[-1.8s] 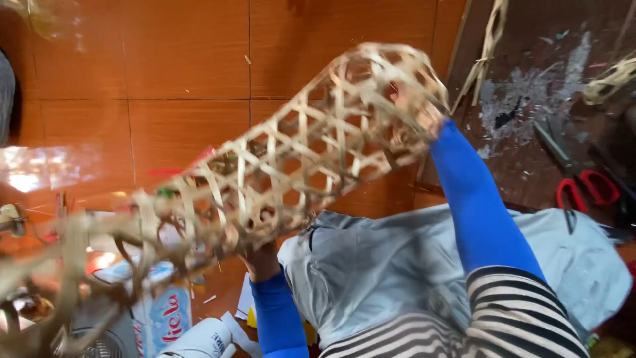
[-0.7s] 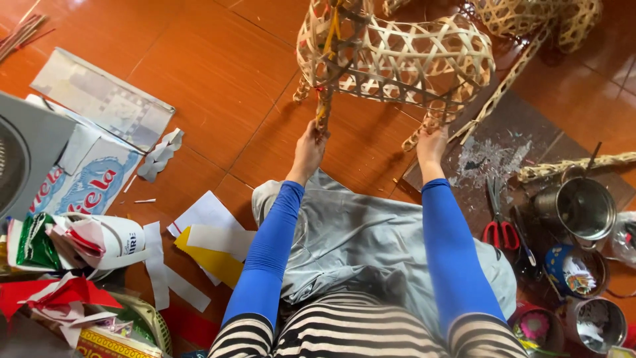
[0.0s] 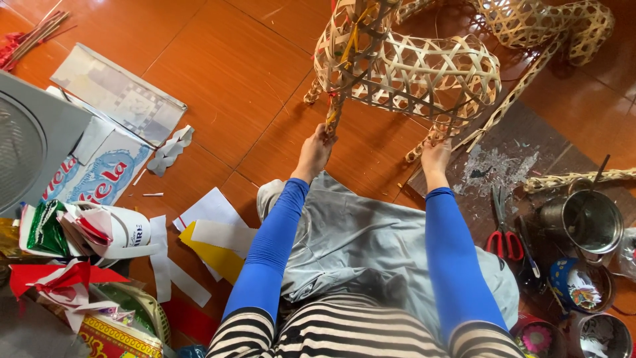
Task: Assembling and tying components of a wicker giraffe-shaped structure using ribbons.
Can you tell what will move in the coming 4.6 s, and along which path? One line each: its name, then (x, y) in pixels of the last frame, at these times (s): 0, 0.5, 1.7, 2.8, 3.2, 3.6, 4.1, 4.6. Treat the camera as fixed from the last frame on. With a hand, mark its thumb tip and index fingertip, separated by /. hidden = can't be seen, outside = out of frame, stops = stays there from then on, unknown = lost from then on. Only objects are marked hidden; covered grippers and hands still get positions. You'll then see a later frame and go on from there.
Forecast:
large four-legged wicker giraffe frame: (395, 68) (396, 70) (396, 70) (396, 70) (396, 70) (396, 70) (396, 70) (402, 57)
short green ribbon strip: hidden hidden hidden outside (518, 319) (463, 277) (392, 224) (417, 229)
left hand: (334, 138)/(329, 127) (329, 149)/(319, 130) (308, 188)/(308, 185) (364, 269)/(373, 240) (375, 266)/(380, 237) (407, 230)/(409, 215) (390, 220)/(390, 218) (344, 131)/(329, 106)
right hand: (425, 141)/(437, 128) (417, 169)/(446, 155) (378, 221)/(380, 216) (536, 332)/(540, 327) (558, 337)/(570, 338) (428, 239)/(428, 231) (396, 230)/(396, 223) (427, 235)/(426, 229)

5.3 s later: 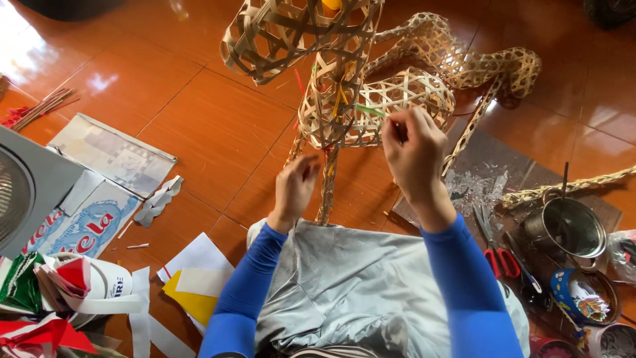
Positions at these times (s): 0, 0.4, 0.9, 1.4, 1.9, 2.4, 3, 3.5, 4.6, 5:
large four-legged wicker giraffe frame: (356, 94) (361, 84) (366, 73) (362, 73) (364, 78) (370, 86) (361, 72) (349, 77) (348, 75) (355, 73)
short green ribbon strip: (371, 110) (347, 91) (339, 80) (371, 153) (359, 99) (345, 120) (337, 129) hidden hidden hidden
left hand: (321, 165)/(319, 155) (334, 112)/(333, 93) (339, 114)/(334, 91) (334, 116)/(333, 89) (337, 110)/(331, 106) (337, 131)/(340, 130) (354, 119)/(349, 113) (345, 114)/(340, 115) (334, 108)/(330, 115) (334, 96)/(330, 95)
right hand: (388, 117)/(394, 122) (358, 92)/(365, 95) (358, 97)/(356, 96) (360, 101)/(345, 86) (361, 117)/(361, 83) (362, 103)/(364, 101) (365, 113)/(365, 99) (344, 121)/(343, 110) (368, 97)/(364, 107) (342, 99)/(348, 99)

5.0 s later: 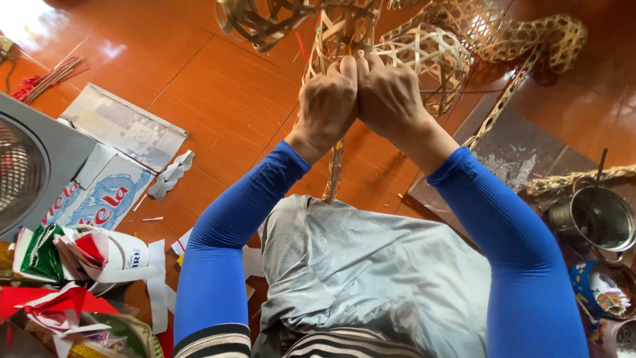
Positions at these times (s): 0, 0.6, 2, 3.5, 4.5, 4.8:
large four-legged wicker giraffe frame: (373, 48) (367, 49) (362, 68) (427, 111) outside outside
left hand: (348, 74)/(344, 74) (352, 89)/(345, 85) (336, 129)/(339, 118) (396, 129)/(403, 85) outside/(633, 330) (495, 270)/(517, 242)
right hand: (356, 78)/(364, 78) (358, 84)/(354, 74) (376, 82)/(377, 73) (436, 239)/(476, 222) outside outside

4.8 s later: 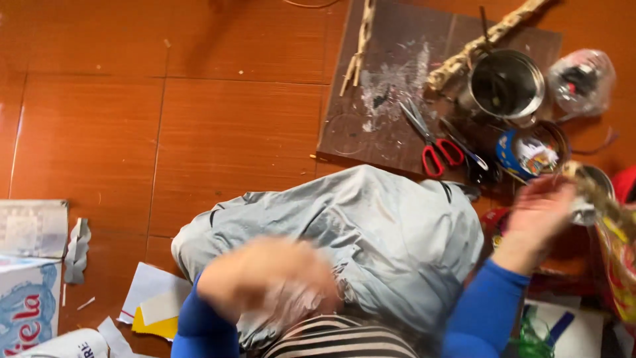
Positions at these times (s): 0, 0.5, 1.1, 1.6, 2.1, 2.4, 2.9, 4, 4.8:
two-legged wicker giraffe frame: outside outside outside outside outside outside outside (132, 74) (135, 85)
slender woven bamboo tube: (364, 35) (364, 35) (372, 5) outside outside outside (284, 8) (201, 166) (324, 109)
left hand: (313, 256)/(326, 213) (300, 193)/(275, 157) (299, 192)/(273, 156) (302, 191)/(276, 156) (304, 189)/(276, 155) (301, 188)/(270, 156) (298, 189)/(270, 154) (299, 181)/(277, 152) (222, 138)/(194, 125)
right hand: (582, 186)/(566, 176) (346, 84)/(346, 76) (382, 82)/(368, 80) (357, 77)/(353, 69) (343, 68)/(335, 62) (344, 63)/(337, 58) (303, 102)/(297, 103) (287, 199)/(282, 194) (338, 190)/(339, 190)

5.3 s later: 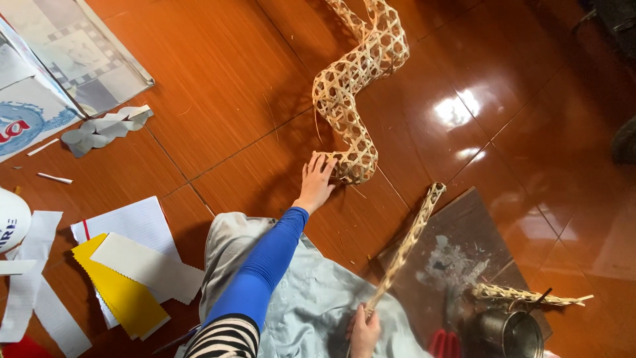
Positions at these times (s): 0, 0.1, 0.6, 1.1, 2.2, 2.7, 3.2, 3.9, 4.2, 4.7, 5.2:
two-legged wicker giraffe frame: (340, 87) (340, 89) (337, 118) (426, 208) (417, 193) (407, 226) (406, 261) (418, 263) (423, 263) (426, 269) (421, 257)
slender woven bamboo tube: (409, 242) (408, 242) (430, 231) hidden (449, 288) stops
left hand: (335, 186)/(336, 157) (330, 187)/(335, 161) (321, 211)/(334, 194) (385, 311)/(397, 289) (337, 210)/(347, 195) outside/(298, 306) outside/(299, 337) outside/(313, 324) outside/(323, 329) outside/(329, 328) outside/(312, 307)
right hand: (360, 305)/(359, 306) (360, 304)/(358, 305) (386, 294)/(398, 289) (395, 342)/(405, 279) outside/(409, 323) (329, 345)/(361, 286) (318, 325)/(307, 298) (357, 339)/(341, 322) (357, 353)/(334, 319) outside/(337, 329) (354, 352)/(342, 324)

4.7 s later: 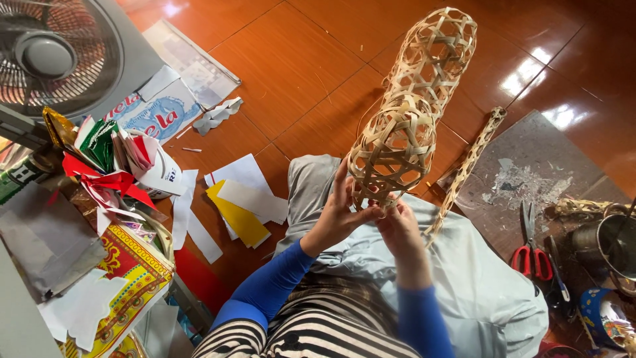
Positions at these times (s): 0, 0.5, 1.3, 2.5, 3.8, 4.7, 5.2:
two-legged wicker giraffe frame: (409, 109) (408, 107) (405, 118) (407, 133) (413, 128) (435, 120) (424, 99)
left hand: (379, 214)/(350, 154) (367, 215)/(341, 155) (359, 182)/(372, 165) (375, 205)/(372, 181) (376, 197)/(384, 197) (387, 177)/(393, 159) (384, 131)/(387, 123)
right hand: (390, 204)/(373, 193) (387, 203)/(378, 192) (402, 197)/(399, 183) (392, 213)/(389, 200) (400, 204)/(396, 198) (433, 184)/(428, 161) (422, 177)/(424, 140)

